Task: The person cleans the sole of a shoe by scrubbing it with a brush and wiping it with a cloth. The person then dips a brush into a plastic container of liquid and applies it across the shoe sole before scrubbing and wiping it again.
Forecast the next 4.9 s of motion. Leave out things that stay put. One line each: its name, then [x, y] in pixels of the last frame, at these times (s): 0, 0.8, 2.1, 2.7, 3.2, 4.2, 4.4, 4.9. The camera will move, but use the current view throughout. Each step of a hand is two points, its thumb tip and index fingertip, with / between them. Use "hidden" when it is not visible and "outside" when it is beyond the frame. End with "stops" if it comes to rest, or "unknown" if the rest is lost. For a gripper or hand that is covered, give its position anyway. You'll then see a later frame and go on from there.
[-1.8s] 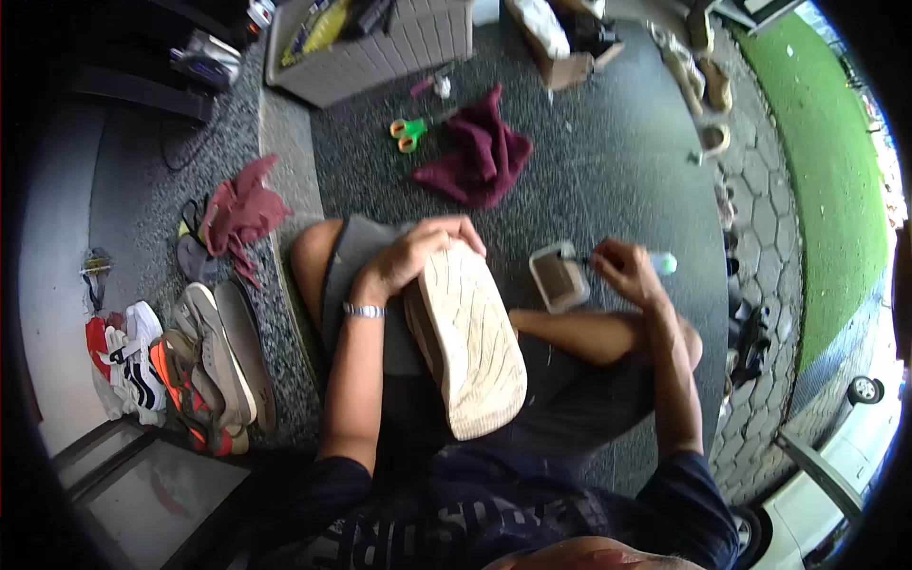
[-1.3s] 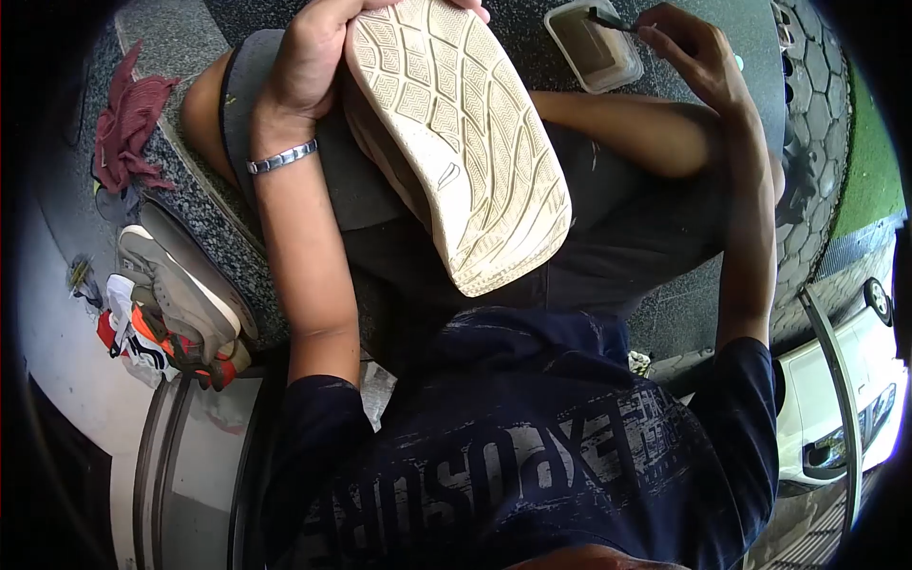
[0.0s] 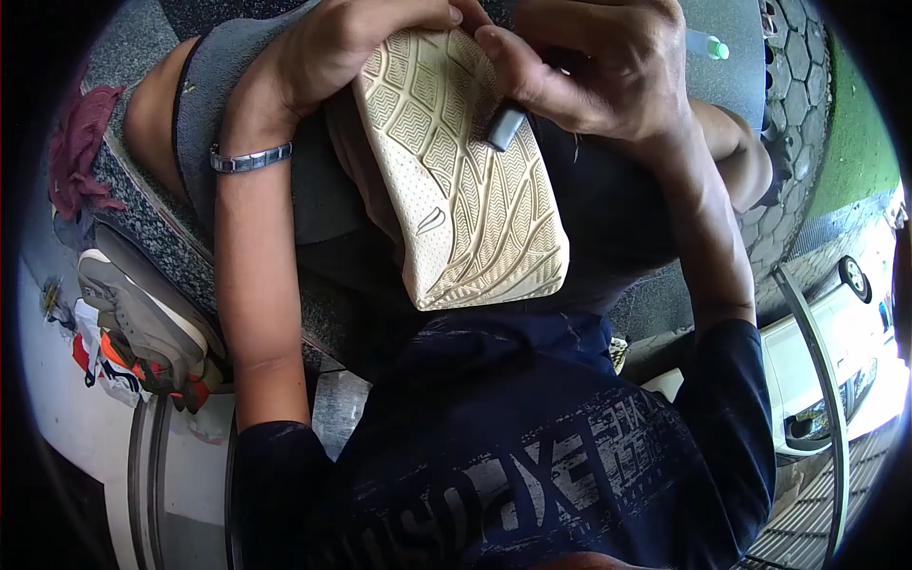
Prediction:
shoe with cream sole: [462, 174] [485, 208] [482, 165] [190, 361] [154, 267] [208, 188] [213, 191] [200, 184]
small black brush: [507, 123] [541, 176] [595, 173] [569, 249] [309, 164] [210, 139] [209, 163] [231, 78]
left hand: [451, 13]/[484, 43] [482, 70]/[495, 80] outside/[518, 15] [74, 345]/[82, 241] [95, 162]/[78, 137] [159, 63]/[151, 54] [163, 58]/[155, 49] [147, 65]/[139, 56]
right hand: [491, 35]/[552, 44] [527, 118]/[567, 131] [585, 102]/[603, 114] [567, 138]/[528, 184] [269, 91]/[326, 83] [181, 79]/[211, 61] [182, 99]/[215, 80] [206, 32]/[249, 19]

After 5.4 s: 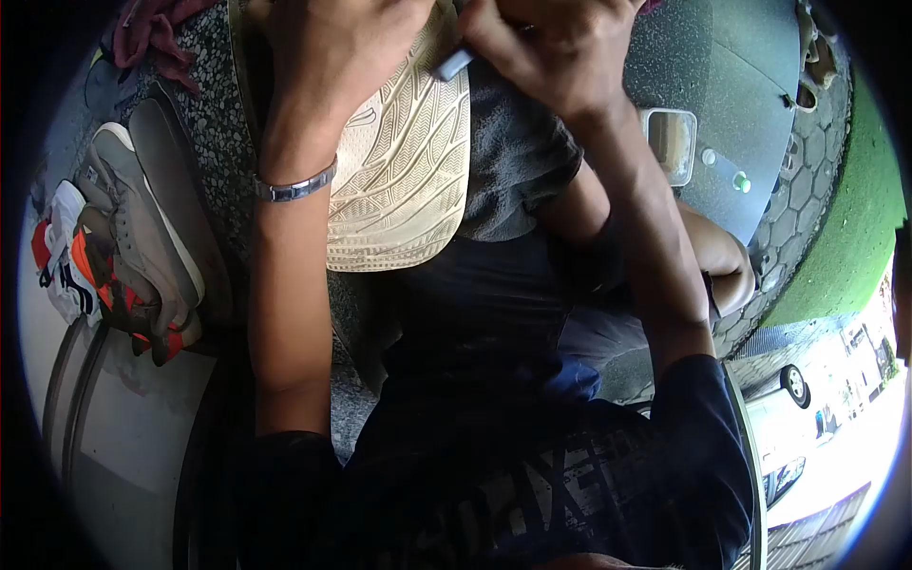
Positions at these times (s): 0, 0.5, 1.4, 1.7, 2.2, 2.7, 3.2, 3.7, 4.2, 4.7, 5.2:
shoe with cream sole: [405, 140] [392, 154] [401, 137] [402, 129] [408, 136] [392, 150] [387, 148] [389, 142] [394, 143] [387, 145] [388, 151]
small black brush: [455, 63] [415, 141] hidden hidden [618, 30] [407, 132] [391, 25] [447, 11] [416, 96] [394, 178] [685, 15]
dark purple cloth: [624, 9] [624, 9] [644, 4] outside [518, 64] [536, 94] [521, 37] [527, 57] [533, 76] [538, 94] [619, 75]
right hand: [455, 5]/[500, 31] [422, 31]/[474, 49] outside outside [530, 44]/[542, 31] [437, 160]/[442, 120] [434, 74]/[447, 52] [434, 20]/[464, 26] [473, 43]/[473, 48] [448, 192]/[458, 167] [647, 38]/[630, 30]

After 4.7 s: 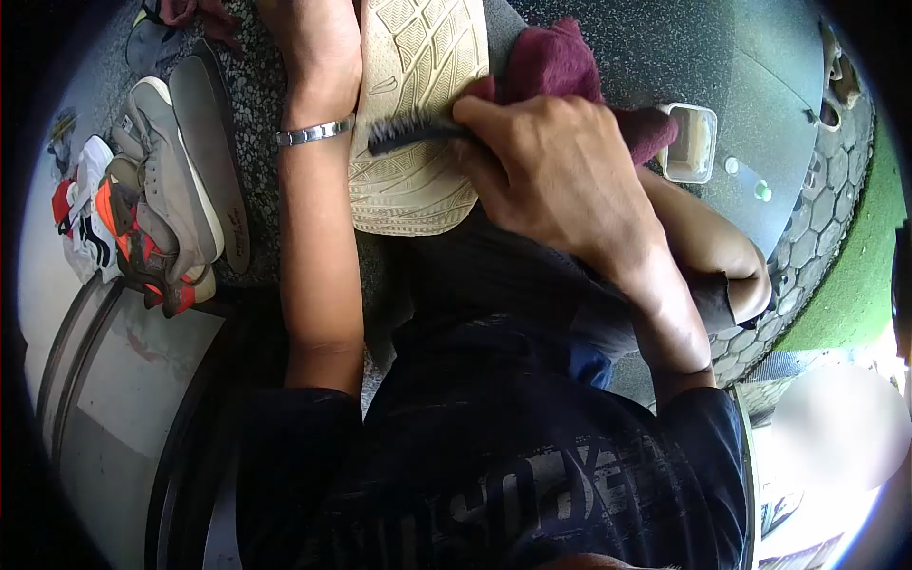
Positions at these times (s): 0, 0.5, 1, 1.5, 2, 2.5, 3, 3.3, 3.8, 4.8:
shoe with cream sole: [416, 103] [417, 108] [402, 104] [415, 93] [411, 84] [408, 85] [415, 83] [417, 80] stops
small black brush: [420, 134] outside [397, 23] [612, 56] [722, 114] [713, 155] [703, 158] [708, 157] [471, 39] outside
dark purple cloth: [563, 78] [644, 66] [532, 9] [549, 4] outside stops
right hand: [471, 150]/[481, 129] [658, 18]/[645, 15] [431, 55]/[465, 47] outside [739, 158]/[737, 138] [730, 192]/[730, 172] [726, 188]/[725, 171] [732, 187]/[729, 171] outside outside

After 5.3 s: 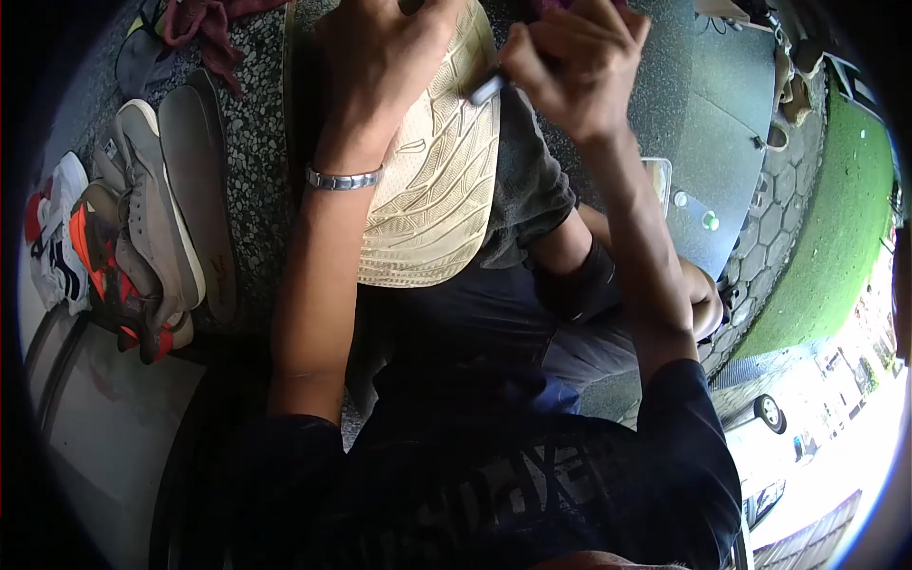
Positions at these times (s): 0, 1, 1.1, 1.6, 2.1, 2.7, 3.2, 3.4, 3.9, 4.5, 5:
small black brush: [489, 88] hidden hidden hidden [631, 53] [677, 110] [662, 203] [661, 203] [666, 204] [674, 197] [596, 46]
dark purple cloth: [549, 7] [549, 7] [567, 31] [483, 3] [524, 89] [616, 76] [628, 46] stops
right hand: [485, 55]/[527, 74] outside/[601, 19] outside outside [532, 55]/[505, 38] [715, 55]/[684, 42] [684, 227]/[683, 219] [677, 226]/[678, 218] [679, 226]/[680, 214] [690, 222]/[694, 211] [636, 81]/[636, 61]

